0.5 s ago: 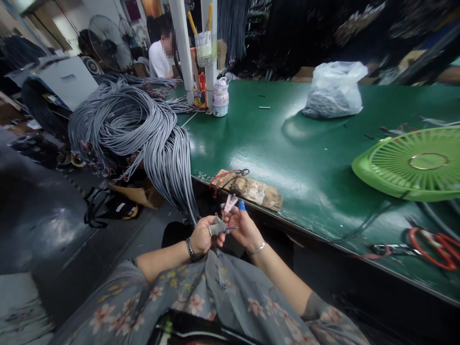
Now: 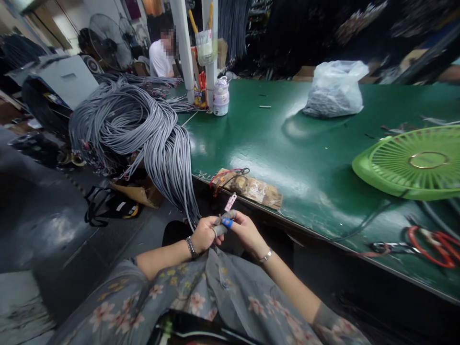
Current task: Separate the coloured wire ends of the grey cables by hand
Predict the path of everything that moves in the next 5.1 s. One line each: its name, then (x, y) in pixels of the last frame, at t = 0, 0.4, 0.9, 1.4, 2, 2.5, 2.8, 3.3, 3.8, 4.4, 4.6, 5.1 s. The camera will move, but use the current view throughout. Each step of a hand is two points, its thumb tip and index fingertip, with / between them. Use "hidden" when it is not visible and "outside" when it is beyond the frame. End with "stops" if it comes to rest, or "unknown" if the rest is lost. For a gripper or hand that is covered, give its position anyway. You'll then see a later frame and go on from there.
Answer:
left hand: (232, 226)/(223, 231) (229, 225)/(222, 231) (232, 226)/(222, 232) (226, 221)/(221, 227) (224, 214)/(221, 221) (228, 215)/(222, 223) (225, 217)/(220, 224) (234, 236)/(226, 239) (234, 234)/(228, 240) (225, 219)/(220, 233) (224, 217)/(221, 232) (230, 220)/(227, 229)
right hand: (222, 221)/(224, 221) (237, 211)/(232, 212) (223, 220)/(226, 224) (240, 203)/(231, 211) (234, 198)/(231, 207) (231, 192)/(227, 200) (238, 200)/(224, 208) (223, 225)/(225, 228) (224, 223)/(226, 225) (225, 218)/(229, 223) (225, 218)/(230, 224) (235, 200)/(225, 208)

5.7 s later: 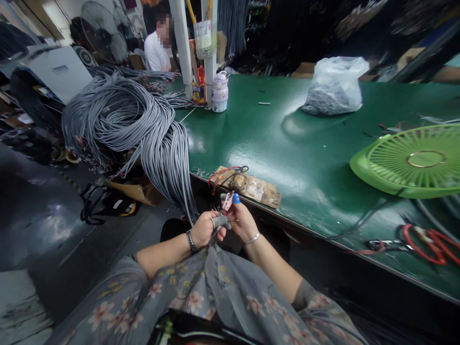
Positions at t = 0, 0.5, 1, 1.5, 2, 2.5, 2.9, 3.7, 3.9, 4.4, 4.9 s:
left hand: (231, 217)/(226, 225) (228, 217)/(224, 226) (226, 213)/(225, 223) (229, 215)/(225, 223) (225, 214)/(222, 222) (226, 213)/(224, 221) (225, 213)/(222, 221) (230, 226)/(222, 231) (233, 230)/(223, 236) (227, 214)/(225, 222) (229, 215)/(223, 224)
right hand: (230, 195)/(224, 199) (234, 196)/(225, 202) (233, 197)/(229, 205) (230, 192)/(225, 199) (231, 197)/(224, 200) (231, 193)/(224, 200) (230, 192)/(225, 197) (223, 221)/(223, 220) (222, 221)/(222, 222) (231, 197)/(224, 206) (233, 195)/(224, 200)

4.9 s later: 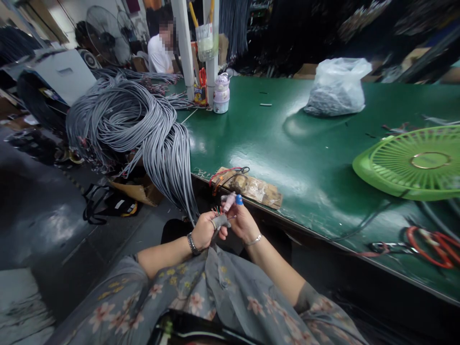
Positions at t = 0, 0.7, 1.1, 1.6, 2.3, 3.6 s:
right hand: (234, 195)/(225, 201) (224, 218)/(227, 222) (224, 218)/(227, 224) (233, 199)/(228, 208) (240, 198)/(225, 203) (232, 199)/(225, 206)

